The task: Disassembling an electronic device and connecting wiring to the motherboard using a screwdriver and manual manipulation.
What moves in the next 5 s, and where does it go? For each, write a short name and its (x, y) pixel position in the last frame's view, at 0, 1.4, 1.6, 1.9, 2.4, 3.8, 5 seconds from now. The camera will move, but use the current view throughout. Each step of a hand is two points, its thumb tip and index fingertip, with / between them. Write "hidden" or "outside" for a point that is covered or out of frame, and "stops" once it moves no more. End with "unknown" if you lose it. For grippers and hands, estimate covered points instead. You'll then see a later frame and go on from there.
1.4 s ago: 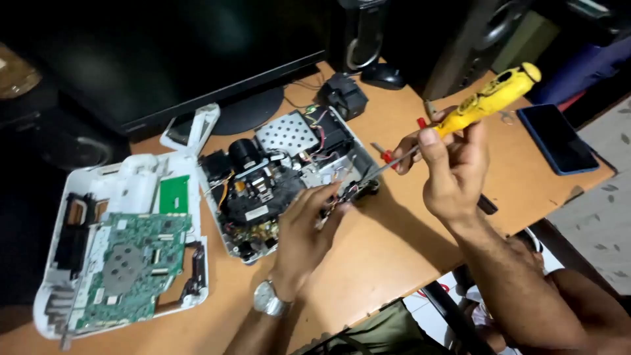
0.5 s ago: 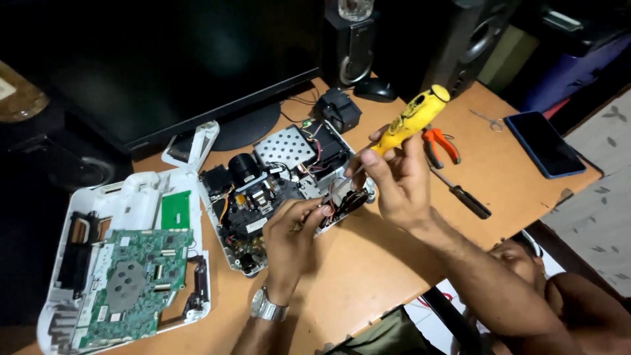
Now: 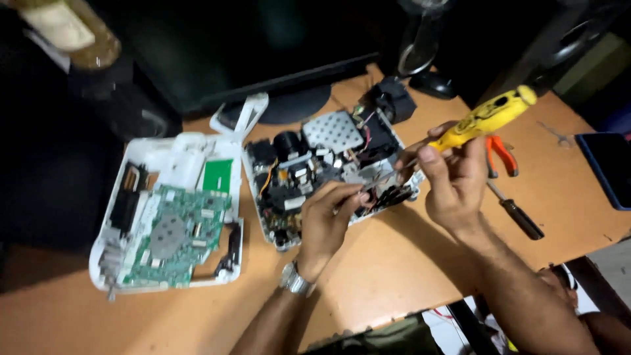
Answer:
yellow-handled screwdriver: (458, 133) (350, 58) (354, 57) (361, 55) (381, 50) (337, 67) (340, 65)
left hand: (364, 193)/(364, 186) (302, 171)/(299, 154) (306, 170)/(302, 152) (309, 171)/(304, 151) (310, 163)/(306, 146) (293, 158)/(318, 140) (302, 154)/(315, 150)
right hand: (427, 149)/(432, 134) (325, 83)/outside (328, 82)/outside (331, 78)/outside (350, 68)/outside (321, 86)/(337, 14) (320, 81)/(347, 14)

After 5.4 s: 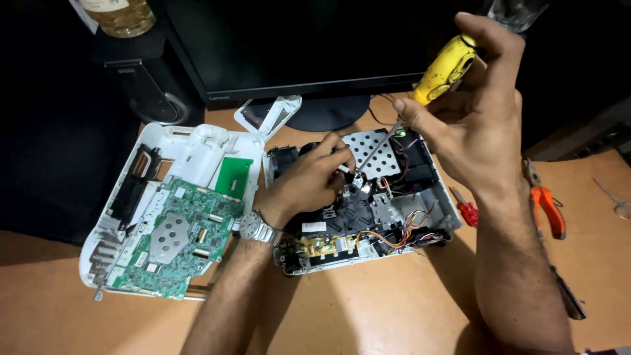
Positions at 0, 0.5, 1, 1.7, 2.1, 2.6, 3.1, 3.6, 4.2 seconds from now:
yellow-handled screwdriver: (430, 87) (462, 76) (457, 78) (428, 87) (396, 99) (382, 108) (374, 110) (376, 112) (369, 117)
left hand: (334, 179)/(350, 174) (368, 171)/(361, 169) (367, 166)/(358, 168) (344, 177)/(352, 165) (350, 172)/(355, 164) stops
right hand: (394, 99)/(463, 24) (414, 87)/(510, 12) (415, 87)/(508, 26) (390, 100)/(459, 25) (371, 113)/(411, 41) (360, 121)/(386, 58) (354, 128)/(373, 67) (354, 129)/(374, 75) (359, 138)/(366, 81)

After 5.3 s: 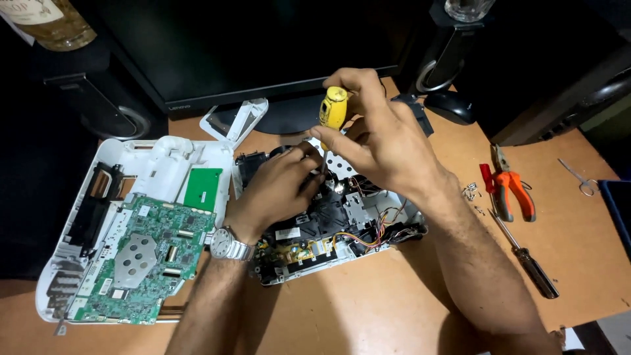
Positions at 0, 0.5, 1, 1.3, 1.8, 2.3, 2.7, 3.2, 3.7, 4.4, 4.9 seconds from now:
yellow-handled screwdriver: (331, 116) (338, 120) (333, 119) (336, 121) (336, 125) (341, 126) (339, 124) (338, 127) (359, 123) (409, 113) (404, 117)
left hand: (319, 179)/(316, 174) (320, 177)/(312, 178) (318, 176)/(311, 177) (319, 178)/(316, 177) (315, 177)/(318, 176) (321, 176)/(313, 178) (324, 174)/(320, 169) (320, 176)/(316, 177) (330, 174)/(322, 175) (338, 183)/(334, 165) (333, 172)/(329, 170)
right hand: (314, 133)/(331, 87) (308, 132)/(346, 97) (323, 125)/(323, 86) (309, 136)/(339, 93) (315, 132)/(319, 97) (306, 145)/(335, 112) (319, 129)/(331, 114) (303, 148)/(338, 117) (334, 117)/(350, 106) (410, 74)/(430, 71) (413, 73)/(431, 70)

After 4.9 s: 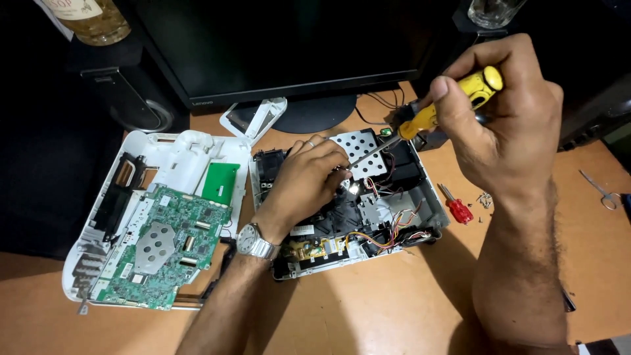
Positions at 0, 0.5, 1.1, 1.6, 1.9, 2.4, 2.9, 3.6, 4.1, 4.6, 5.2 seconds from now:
yellow-handled screwdriver: (426, 119) (431, 87) (396, 99) (374, 104) (387, 101) (426, 90) (424, 89) (412, 79) (394, 72) (382, 75) (385, 73)
left hand: (348, 172)/(344, 170) (345, 169)/(339, 171) (331, 173)/(338, 163) (335, 175)/(341, 167) (325, 171)/(340, 167) (349, 184)/(349, 171) (347, 171)/(341, 177) (342, 167)/(336, 170) stops
right hand: (437, 76)/(455, 74) (389, 101)/(464, 17) (368, 106)/(408, 44) (349, 114)/(382, 55) (360, 111)/(398, 49) (394, 88)/(458, 24) (397, 102)/(465, 20) (357, 129)/(354, 125) (347, 132)/(355, 126) (349, 133)/(359, 133) (351, 127)/(373, 109)

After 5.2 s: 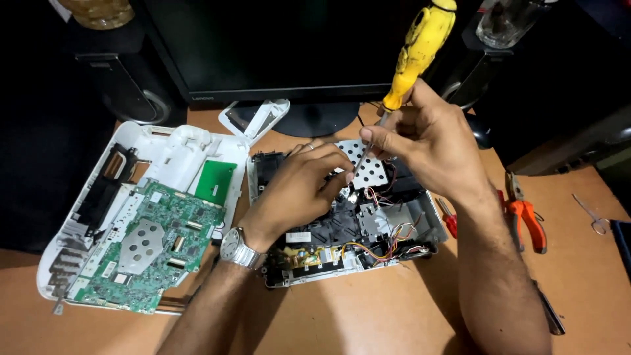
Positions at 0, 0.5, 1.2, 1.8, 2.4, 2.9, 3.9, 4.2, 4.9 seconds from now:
yellow-handled screwdriver: (402, 83) (406, 93) (410, 103) (427, 99) (443, 105) (456, 102) (512, 172) (491, 179) (445, 186)
open projector chassis with lens and wiring: (342, 213) (342, 213) (342, 213) (342, 213) (347, 217) (350, 220) (357, 213) stops
left hand: (348, 175)/(350, 182) (353, 175)/(347, 181) (347, 168)/(346, 168) (291, 139)/(275, 146) (278, 141)/(240, 145) (300, 151)/(276, 148) (294, 153)/(261, 138) stops
right hand: (362, 135)/(386, 119) (370, 132)/(385, 105) (384, 108)/(437, 42) (398, 100)/(461, 36) (413, 100)/(489, 34) (422, 97)/(508, 30) (482, 165)/(630, 139) (468, 172)/(577, 149) (414, 185)/(501, 167)

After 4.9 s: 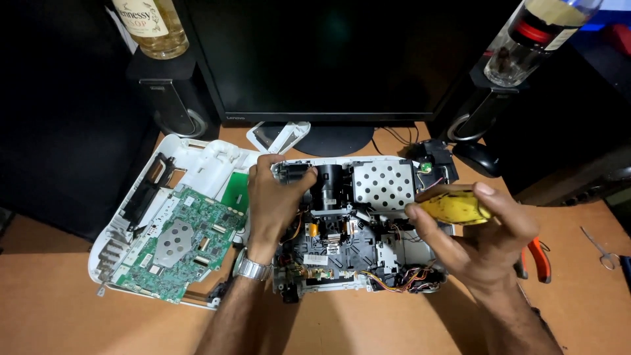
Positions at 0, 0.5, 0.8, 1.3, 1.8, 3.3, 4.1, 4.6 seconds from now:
yellow-handled screwdriver: (439, 208) (425, 213) (421, 213) (409, 215) (391, 182) (375, 154) (362, 163) (364, 167)
left hand: (312, 171)/(286, 161) (314, 171)/(287, 160) (312, 170)/(286, 161) (312, 172)/(286, 159) (313, 169)/(289, 163) (311, 175)/(283, 182) (355, 191)/(353, 170) (366, 190)/(365, 184)
right hand: (414, 206)/(482, 194) (405, 220)/(458, 200) (400, 219)/(454, 205) (390, 232)/(431, 199) (391, 195)/(396, 160) (351, 156)/(405, 151) (341, 181)/(364, 153) (360, 176)/(365, 157)

